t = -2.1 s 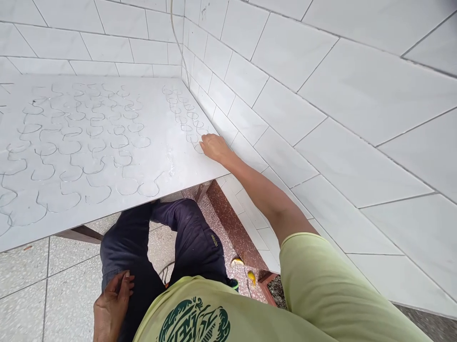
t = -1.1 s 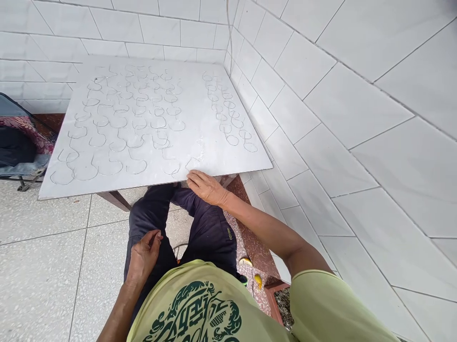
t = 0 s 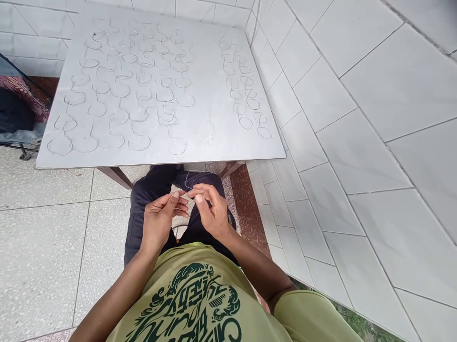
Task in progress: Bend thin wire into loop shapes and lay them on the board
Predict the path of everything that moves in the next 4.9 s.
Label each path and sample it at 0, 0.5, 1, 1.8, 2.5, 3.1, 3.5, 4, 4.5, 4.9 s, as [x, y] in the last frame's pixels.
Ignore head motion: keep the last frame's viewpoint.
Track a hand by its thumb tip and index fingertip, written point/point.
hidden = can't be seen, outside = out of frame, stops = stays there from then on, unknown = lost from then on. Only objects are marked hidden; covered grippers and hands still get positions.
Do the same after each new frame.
thin wire loop: [187, 188] [197, 184] [191, 197] [180, 206] [182, 197] [180, 212] [182, 226] [178, 233] [185, 239] [183, 220]
left hand: [181, 194]/[185, 195] [182, 202]/[184, 195] [188, 199]/[189, 203] [175, 202]/[178, 207] [176, 209]/[179, 205] [175, 214]/[178, 212] [176, 217]/[174, 222] [179, 234]/[177, 238] [183, 258]/[180, 258] [181, 218]/[180, 222]
right hand: [199, 197]/[195, 188] [195, 195]/[188, 189] [186, 212]/[182, 218] [185, 212]/[181, 215] [187, 208]/[182, 210] [183, 216]/[180, 222] [185, 211]/[183, 201] [188, 219]/[182, 227] [196, 235]/[193, 243] [180, 204]/[185, 206]

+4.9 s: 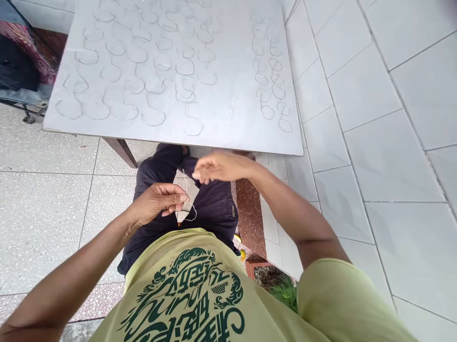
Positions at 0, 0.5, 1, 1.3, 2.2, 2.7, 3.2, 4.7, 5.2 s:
thin wire loop: [189, 201] [186, 174] [172, 188] [172, 195] [179, 209] [181, 212] [175, 200] [179, 201] [181, 194]
left hand: [191, 199]/[189, 203] [183, 185]/[182, 179] [180, 188]/[182, 186] [179, 196]/[182, 200] [177, 200]/[181, 213] [178, 204]/[181, 217] [171, 193]/[180, 201] [171, 195]/[177, 195] [180, 201]/[181, 195]
right hand: [192, 184]/[196, 187] [190, 185]/[194, 191] [174, 204]/[181, 200] [191, 187]/[182, 180] [193, 195]/[183, 199] [196, 201]/[191, 206] [196, 195]/[189, 197] [183, 194]/[181, 204] [188, 195]/[191, 204]

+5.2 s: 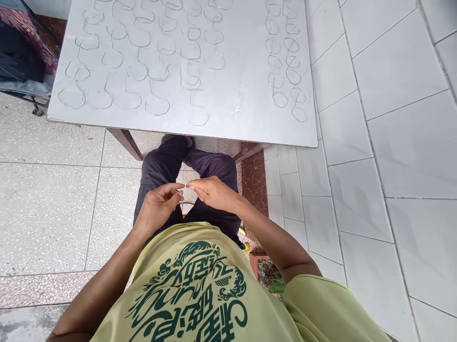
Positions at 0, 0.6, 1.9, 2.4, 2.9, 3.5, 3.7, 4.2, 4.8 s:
thin wire loop: [185, 187] [183, 187] [189, 188] [290, 105] [283, 111] [285, 100] [278, 107] stops
thin curved wire: [199, 111] [199, 111] [199, 111] [199, 111] [199, 111] [199, 111] [199, 111] [196, 121] [199, 111]
left hand: [184, 194]/[185, 188] [180, 192]/[183, 187] [181, 182]/[182, 182] [173, 188]/[173, 185] [174, 192]/[173, 190] [173, 194]/[172, 192] [172, 195]/[171, 194] [172, 202]/[173, 201] [176, 198]/[177, 199]
right hand: [192, 188]/[195, 197] [190, 189]/[193, 198] [196, 186]/[200, 194] [285, 105]/[284, 113] [281, 109]/[285, 114] [269, 121]/[267, 113] [262, 124]/[261, 113] [196, 139]/[193, 123] [206, 123]/[197, 121]

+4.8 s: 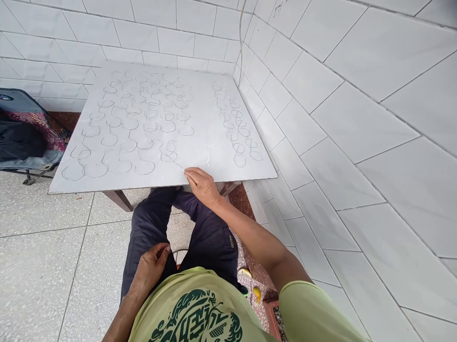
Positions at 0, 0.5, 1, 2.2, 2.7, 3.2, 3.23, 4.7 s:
thin curved wire: [181, 168] [176, 189] [165, 205] [163, 218] [162, 216] [160, 229] [160, 230] [151, 238]
left hand: [169, 247]/[170, 248] [166, 221]/[165, 214] [160, 206]/[163, 200] [161, 216]/[171, 221] [162, 211]/[166, 228] [158, 232]/[151, 249] [157, 232]/[150, 249] [163, 242]/[167, 245]
right hand: [187, 176]/[180, 176] [188, 181]/[185, 185] [173, 216]/[171, 216] [177, 218]/[175, 216] [177, 229]/[170, 225] [169, 230]/[160, 230] [169, 230]/[161, 230] [169, 226]/[164, 229]

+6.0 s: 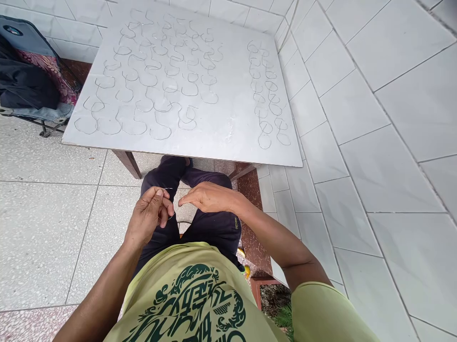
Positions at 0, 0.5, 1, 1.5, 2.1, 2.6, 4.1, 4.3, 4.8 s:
thin curved wire: [169, 193] [176, 194] [170, 191] [158, 185] [162, 185] [165, 186] [181, 213] [179, 205] [177, 198]
left hand: [166, 191]/[168, 198] [173, 192]/[174, 200] [163, 193]/[169, 192] [167, 200]/[170, 192] [163, 200]/[167, 198] [164, 201]/[169, 202] [180, 207]/[180, 214] [181, 207]/[183, 209] [177, 209]/[183, 210]
right hand: [190, 200]/[179, 208] [186, 196]/[183, 199] [186, 194]/[183, 198] [182, 188]/[179, 193] [176, 193]/[177, 199] [181, 196]/[180, 202] [177, 194]/[177, 198] [182, 189]/[179, 196] [182, 186]/[181, 193]

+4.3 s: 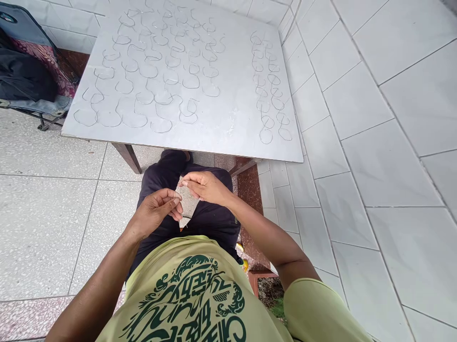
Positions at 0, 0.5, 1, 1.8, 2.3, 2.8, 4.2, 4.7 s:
thin curved wire: [180, 198] [177, 191] [174, 186] [174, 180] [175, 172] [176, 171] [170, 183] [173, 182]
left hand: [181, 199]/[183, 202] [178, 202]/[184, 203] [171, 194]/[168, 208] [166, 195]/[163, 185] [173, 192]/[177, 187] [166, 183]/[171, 181] [180, 187]/[182, 185] [176, 187]/[176, 180]
right hand: [183, 183]/[180, 189] [183, 180]/[181, 187] [182, 180]/[179, 187] [190, 172]/[185, 178] [188, 177]/[185, 179] [184, 186]/[179, 186] [182, 191]/[182, 201] [185, 188]/[184, 198]

